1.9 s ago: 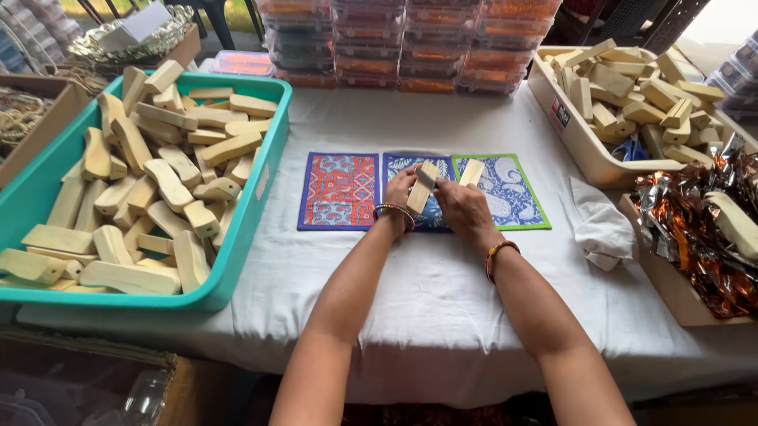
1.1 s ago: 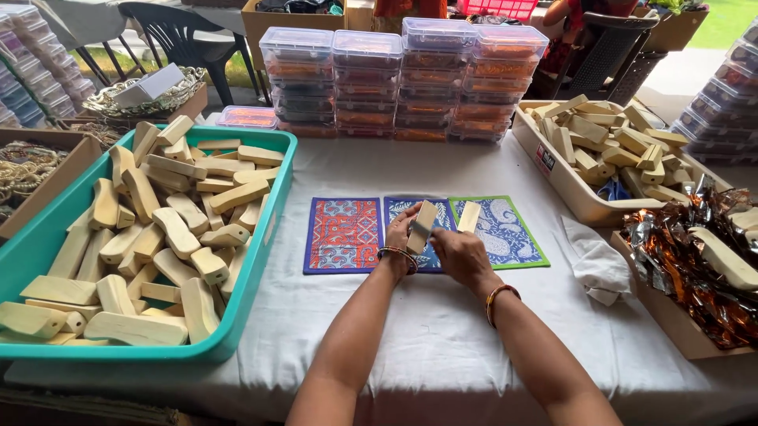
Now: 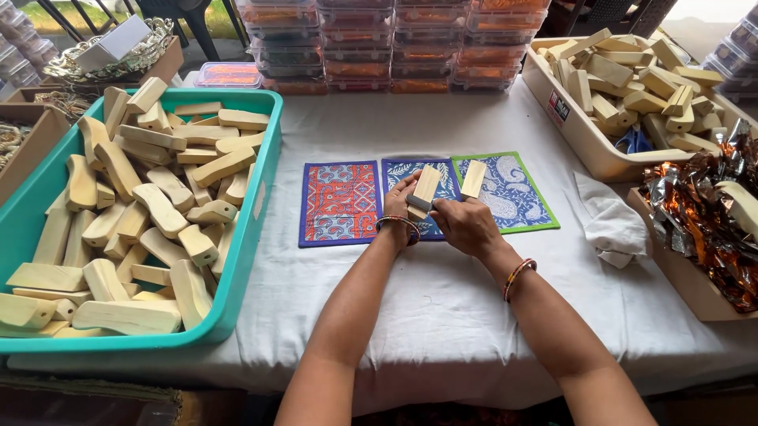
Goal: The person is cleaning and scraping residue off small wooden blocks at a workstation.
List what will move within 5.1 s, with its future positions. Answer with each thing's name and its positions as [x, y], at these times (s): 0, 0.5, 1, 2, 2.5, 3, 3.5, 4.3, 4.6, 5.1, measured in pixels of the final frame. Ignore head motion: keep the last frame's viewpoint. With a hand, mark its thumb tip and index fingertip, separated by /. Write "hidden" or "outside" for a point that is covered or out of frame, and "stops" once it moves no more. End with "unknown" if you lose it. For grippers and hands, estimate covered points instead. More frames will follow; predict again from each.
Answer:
small scraping knife: [420, 205] [425, 196] [443, 175] [422, 195] [419, 196] [420, 191] [427, 184] [429, 181] [428, 181] [434, 176]
right hand: [430, 212]/[438, 209] [433, 203]/[441, 201] [449, 187]/[457, 192] [429, 205]/[438, 208] [427, 206]/[435, 205] [427, 203]/[437, 204] [434, 194]/[443, 194] [436, 195]/[444, 196] [436, 195]/[443, 197] [440, 190]/[448, 191]

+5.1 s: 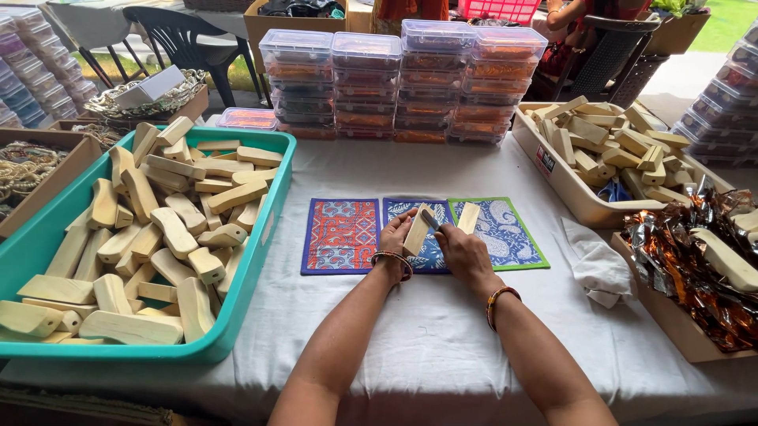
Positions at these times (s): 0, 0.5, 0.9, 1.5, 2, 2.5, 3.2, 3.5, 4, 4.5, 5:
small scraping knife: [430, 221] [417, 239] [417, 237] [424, 230] [420, 240] [424, 232] [423, 233] [422, 232] [423, 231] [431, 219] [435, 220]
right hand: [436, 234]/[443, 236] [423, 250]/[428, 243] [425, 248]/[432, 246] [434, 243]/[441, 244] [428, 250]/[433, 245] [433, 245]/[438, 244] [431, 244]/[438, 243] [430, 243]/[436, 240] [431, 242]/[436, 239] [438, 233]/[446, 235] [441, 233]/[450, 237]

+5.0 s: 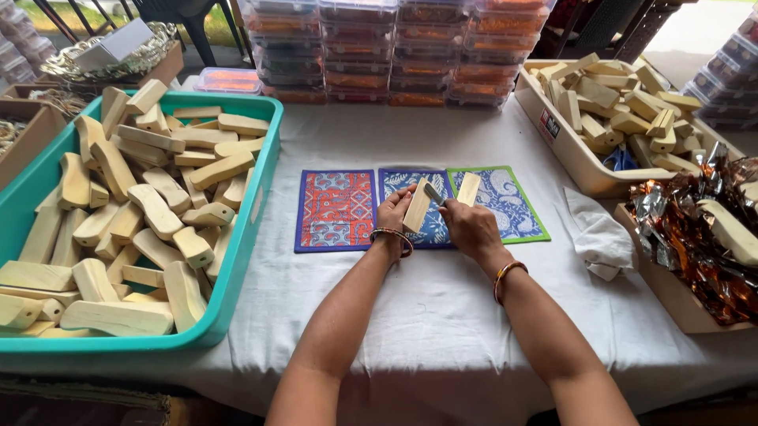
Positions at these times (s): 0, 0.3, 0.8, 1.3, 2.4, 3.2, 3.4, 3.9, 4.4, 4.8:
small scraping knife: [434, 195] [420, 217] [418, 194] [422, 196] [406, 213] [423, 188] [425, 184] [420, 189] [413, 203] [426, 186]
left hand: [408, 193]/[417, 186] [409, 194]/[417, 187] [407, 178]/[414, 173] [391, 172]/[416, 174] [384, 176]/[411, 181] [403, 188]/[412, 182] [401, 187]/[411, 182] [400, 186]/[411, 182] [394, 183]/[407, 181] [401, 185]/[413, 185]
right hand: [439, 209]/[448, 213] [428, 225]/[437, 225] [426, 203]/[435, 203] [430, 205]/[437, 207] [414, 223]/[425, 220] [427, 201]/[436, 207] [428, 196]/[437, 202] [425, 204]/[436, 208] [422, 216]/[433, 219] [430, 198]/[440, 203]

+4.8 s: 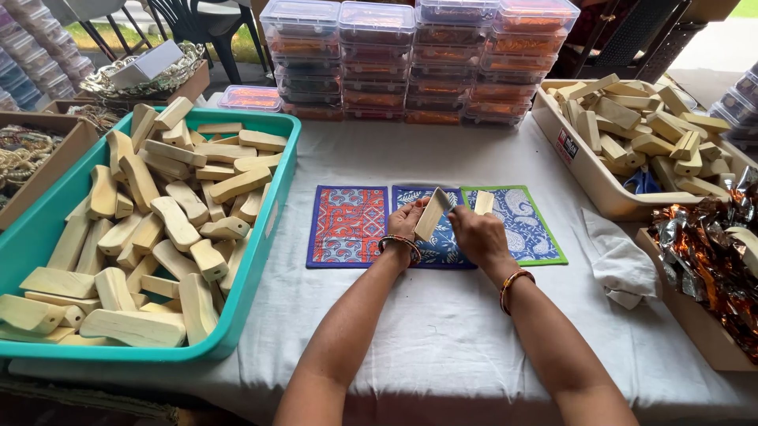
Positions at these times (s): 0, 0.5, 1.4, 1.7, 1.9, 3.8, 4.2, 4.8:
pale wooden block: [431, 215] [429, 211] [429, 207] [428, 207] [428, 207] hidden [417, 234] [419, 220]
small scraping knife: [444, 201] [435, 213] [436, 210] [441, 200] [446, 199] hidden hidden [422, 220]

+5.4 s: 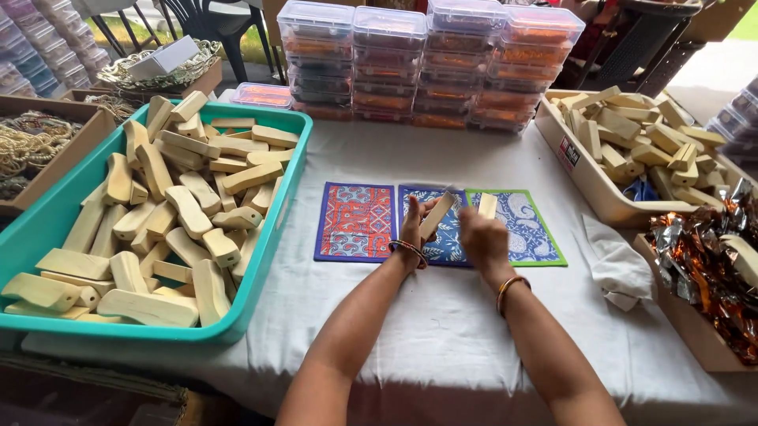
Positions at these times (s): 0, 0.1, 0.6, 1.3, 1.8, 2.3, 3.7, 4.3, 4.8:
left hand: [413, 200]/[443, 201] [423, 201]/[438, 201] [425, 206]/[437, 197] [429, 198]/[444, 196] [427, 206]/[439, 195] stops
right hand: [460, 216]/[466, 229] [470, 210]/[474, 221] [453, 224]/[463, 234] [471, 210]/[477, 216] [453, 220]/[463, 224] [455, 221]/[465, 227] [450, 223]/[459, 226] [458, 218]/[465, 220] [449, 224]/[458, 231]

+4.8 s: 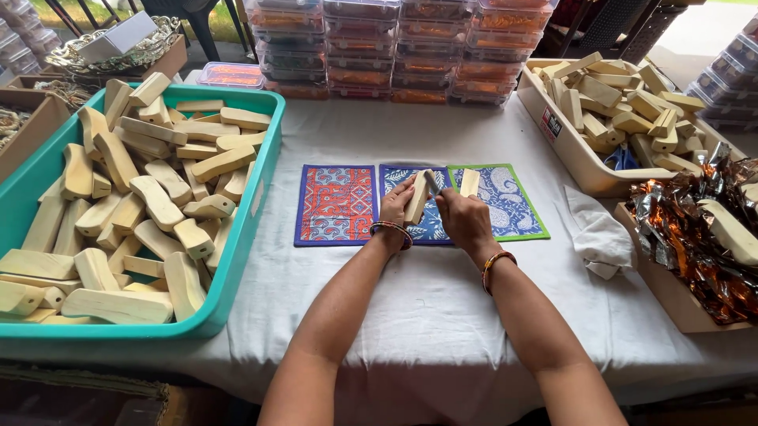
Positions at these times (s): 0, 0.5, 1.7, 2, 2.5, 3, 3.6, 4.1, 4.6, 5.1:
pale wooden block: [417, 198] [415, 197] [419, 194] [422, 191] [430, 196] [415, 204] [421, 215] stops
pale wooden block: [469, 183] [469, 183] [469, 183] [469, 183] [469, 183] [467, 186] [408, 197] [366, 173] [371, 165] [365, 169]
small scraping knife: [432, 183] [427, 186] [430, 187] [428, 189] [435, 182] [470, 172] [422, 193] [400, 236] [388, 231] [405, 205]
left hand: [409, 186]/[418, 174] [411, 186]/[418, 176] [408, 179]/[421, 176] [418, 185]/[420, 174] [423, 189]/[432, 184] [414, 192]/[408, 175] [400, 176]/[412, 163] [360, 155]/[346, 145] [360, 150]/[346, 127] [356, 153]/[343, 135]
right hand: [430, 203]/[440, 209] [427, 201]/[439, 208] [432, 201]/[442, 208] [436, 198]/[443, 200] [439, 195]/[443, 198] [451, 188]/[479, 191] [426, 198]/[438, 207] [385, 244]/[400, 242] [373, 249]/[363, 238] [410, 216]/[394, 229]

